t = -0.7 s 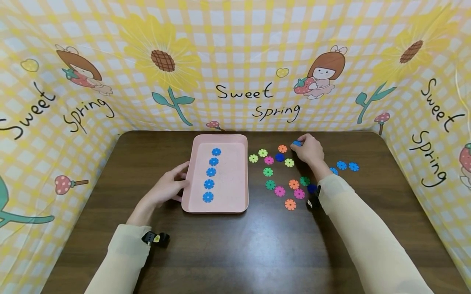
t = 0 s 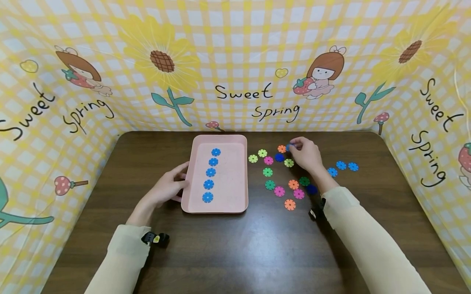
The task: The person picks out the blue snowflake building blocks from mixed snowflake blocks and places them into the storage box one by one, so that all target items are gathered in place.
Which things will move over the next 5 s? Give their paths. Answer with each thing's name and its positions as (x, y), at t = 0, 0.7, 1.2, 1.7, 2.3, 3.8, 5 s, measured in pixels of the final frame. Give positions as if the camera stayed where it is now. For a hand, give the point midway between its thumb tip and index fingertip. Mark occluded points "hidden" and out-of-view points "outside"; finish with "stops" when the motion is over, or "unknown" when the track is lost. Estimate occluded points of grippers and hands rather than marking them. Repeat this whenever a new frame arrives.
blue snowflake block: (289, 148) (257, 166) (235, 189) (233, 195) stops
right hand: (281, 145) (248, 164) (227, 187) (223, 195) (224, 194) (298, 158) (309, 163)

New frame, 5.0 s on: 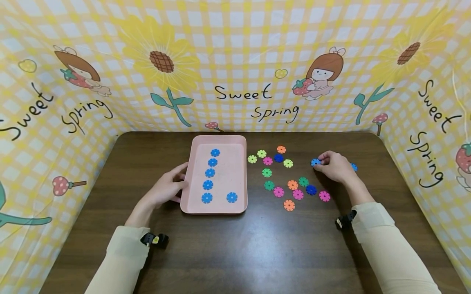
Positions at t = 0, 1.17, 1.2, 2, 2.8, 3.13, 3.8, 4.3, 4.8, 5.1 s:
blue snowflake block: (316, 163) (290, 163) (288, 163) (250, 171) (233, 185) stops
right hand: (308, 163) (284, 161) (282, 161) (243, 170) (225, 183) (225, 183) (227, 181) (252, 171) (288, 165) (308, 165)

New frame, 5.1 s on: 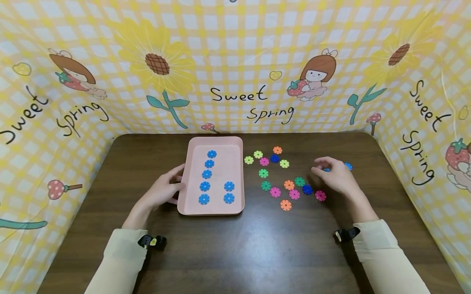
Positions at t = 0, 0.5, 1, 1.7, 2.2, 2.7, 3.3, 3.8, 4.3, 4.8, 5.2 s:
blue snowflake block: (326, 170) (326, 171) (327, 171) (324, 172) (303, 169) (274, 169) (239, 170) (229, 174) stops
right hand: (304, 165) (318, 169) (319, 172) (316, 168) (296, 167) (267, 168) (232, 169) (221, 173) (222, 172) (228, 167) (253, 159)

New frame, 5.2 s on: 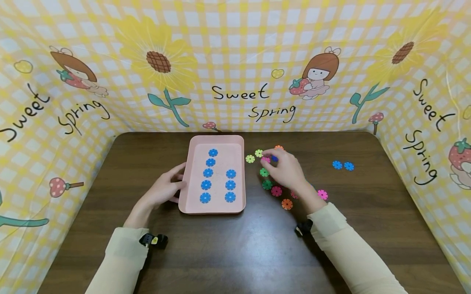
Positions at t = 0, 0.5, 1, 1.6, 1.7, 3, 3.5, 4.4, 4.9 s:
blue snowflake block: (337, 165) (337, 165) (337, 165) (338, 164) (338, 164) (311, 163) (283, 162) (238, 160) (230, 164)
right hand: (254, 158) (297, 153) (320, 156) (327, 163) (327, 164) (305, 159) (276, 159) (231, 158) (222, 162)

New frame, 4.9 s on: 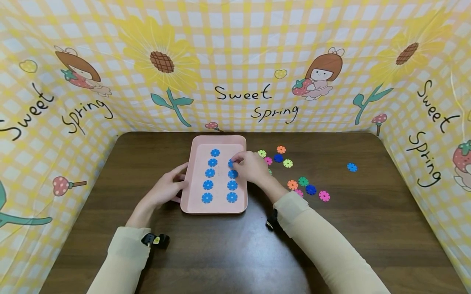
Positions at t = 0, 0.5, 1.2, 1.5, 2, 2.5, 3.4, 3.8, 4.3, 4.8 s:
blue snowflake block: (352, 167) (352, 167) (352, 167) (352, 167) (352, 167) (352, 167) (353, 166) (344, 163) (314, 155) (280, 152)
right hand: (224, 163) (225, 162) (244, 154) (270, 152) (310, 155) (336, 160) (340, 165) (332, 160) (303, 154) (269, 152)

